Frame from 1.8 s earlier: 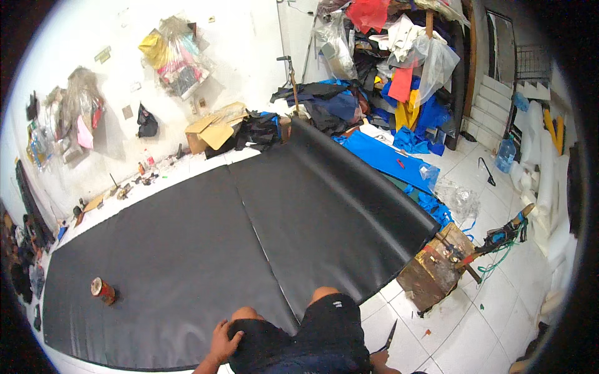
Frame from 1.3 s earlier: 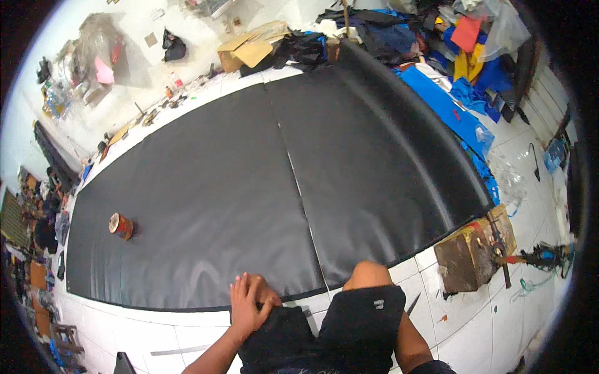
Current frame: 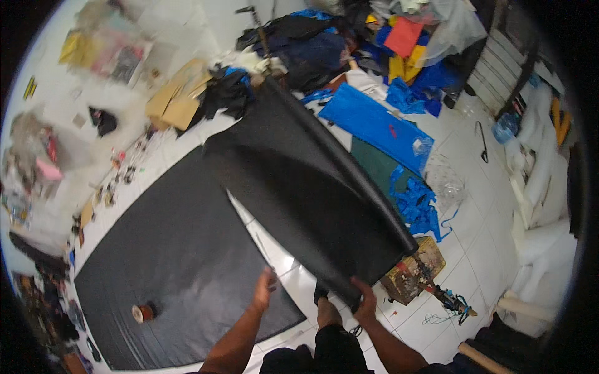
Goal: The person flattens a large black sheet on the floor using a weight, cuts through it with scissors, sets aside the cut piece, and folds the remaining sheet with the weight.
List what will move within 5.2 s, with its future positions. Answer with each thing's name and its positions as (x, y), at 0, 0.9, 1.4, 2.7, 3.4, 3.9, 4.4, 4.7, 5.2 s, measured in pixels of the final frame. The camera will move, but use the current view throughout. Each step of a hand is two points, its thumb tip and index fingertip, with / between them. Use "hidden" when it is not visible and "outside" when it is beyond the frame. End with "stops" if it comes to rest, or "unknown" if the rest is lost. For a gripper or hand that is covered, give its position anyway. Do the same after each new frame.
black sheet attached to roll: (304, 196) (281, 172) (204, 201) (117, 281) (106, 299) (123, 297) (155, 289) (162, 291) (145, 289)
left hand: (267, 272)/(272, 272) (269, 246)/(275, 240) (181, 200)/(202, 205) (91, 257)/(97, 250) (77, 281)/(79, 272) (87, 289)/(90, 281) (120, 285)/(123, 281) (127, 274)/(131, 273) (131, 267)/(135, 265)
right hand: (352, 294)/(356, 281) (258, 270)/(275, 253) (214, 353)/(218, 347) (127, 360)/(127, 359) (112, 361)/(113, 361) (118, 360)/(120, 361) (161, 354)/(162, 354) (173, 353)/(172, 354) (155, 343)/(156, 344)

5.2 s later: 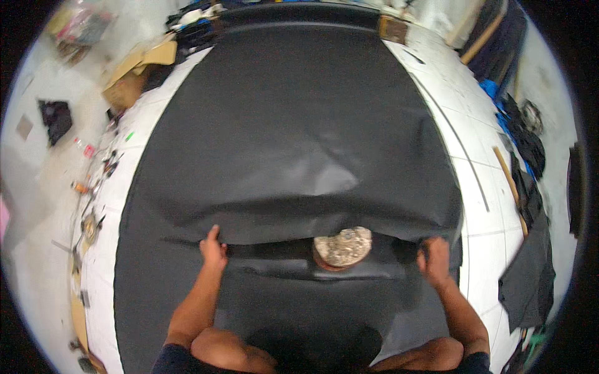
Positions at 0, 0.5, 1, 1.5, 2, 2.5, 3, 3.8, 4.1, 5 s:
black sheet attached to roll: (299, 136) (284, 131) (287, 142) (322, 159) (345, 166) (354, 173) (353, 172) (351, 172) (324, 190) (261, 174)
red can weight: (342, 249) (332, 249) (337, 284) (334, 331) (339, 332) stops
left hand: (213, 227)/(214, 229) (246, 228)/(253, 237) (240, 239)/(246, 247) (232, 243)/(233, 251) (226, 245)/(229, 252) (223, 252)/(222, 257) (217, 255)/(216, 260) (217, 256)/(218, 263) (205, 256)/(202, 258) (221, 256)/(218, 262)
right hand: (418, 254)/(424, 239) (339, 246)/(353, 231) (336, 296)/(352, 283) (332, 346)/(334, 328) (440, 246)/(433, 264) (445, 258)/(443, 267) (441, 262)/(439, 271) (444, 263)/(451, 259) (448, 260)/(455, 254) (388, 274)/(388, 257)

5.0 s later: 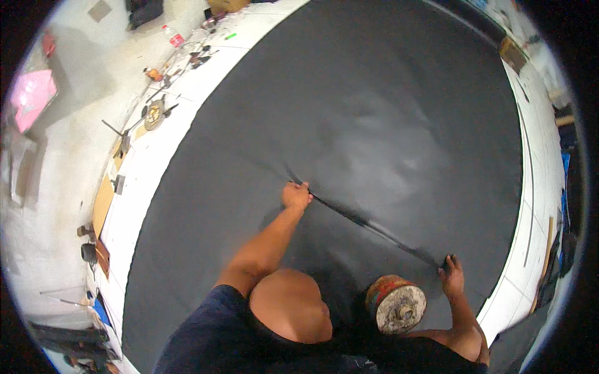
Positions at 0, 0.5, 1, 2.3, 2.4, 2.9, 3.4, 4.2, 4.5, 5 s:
black sheet attached to roll: (374, 122) (367, 121) (402, 115) (426, 127) (424, 130) (431, 69) stops
red can weight: (396, 305) (396, 305) (396, 305) (445, 236) (447, 236) (448, 228) stops
left hand: (306, 182)/(300, 187) (306, 184)/(301, 188) (330, 204)/(323, 183) (323, 219)/(325, 181) (324, 219)/(325, 181) (423, 249)/(414, 229) (423, 315)/(391, 270) unknown
right hand: (440, 271)/(448, 256) (441, 272)/(449, 256) (435, 271)/(446, 256) (444, 245)/(453, 244) (446, 240)/(455, 242) (463, 277)/(463, 273) unknown

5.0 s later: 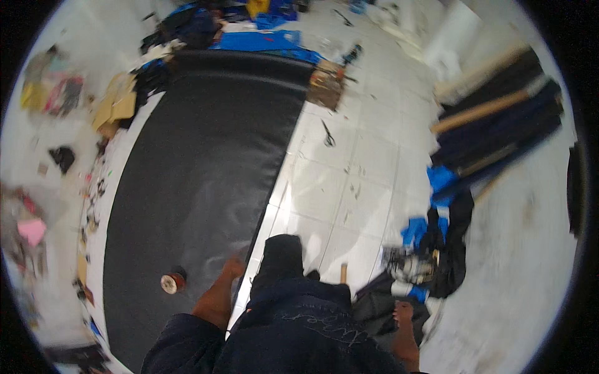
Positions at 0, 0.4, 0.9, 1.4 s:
left hand: (245, 267)/(239, 266) (269, 231)/(265, 233) (310, 182)/(308, 187) (384, 190)/(388, 195)
right hand: (394, 299)/(393, 302) (363, 192)/(365, 190) (338, 138)/(331, 137) (364, 132)/(369, 137)

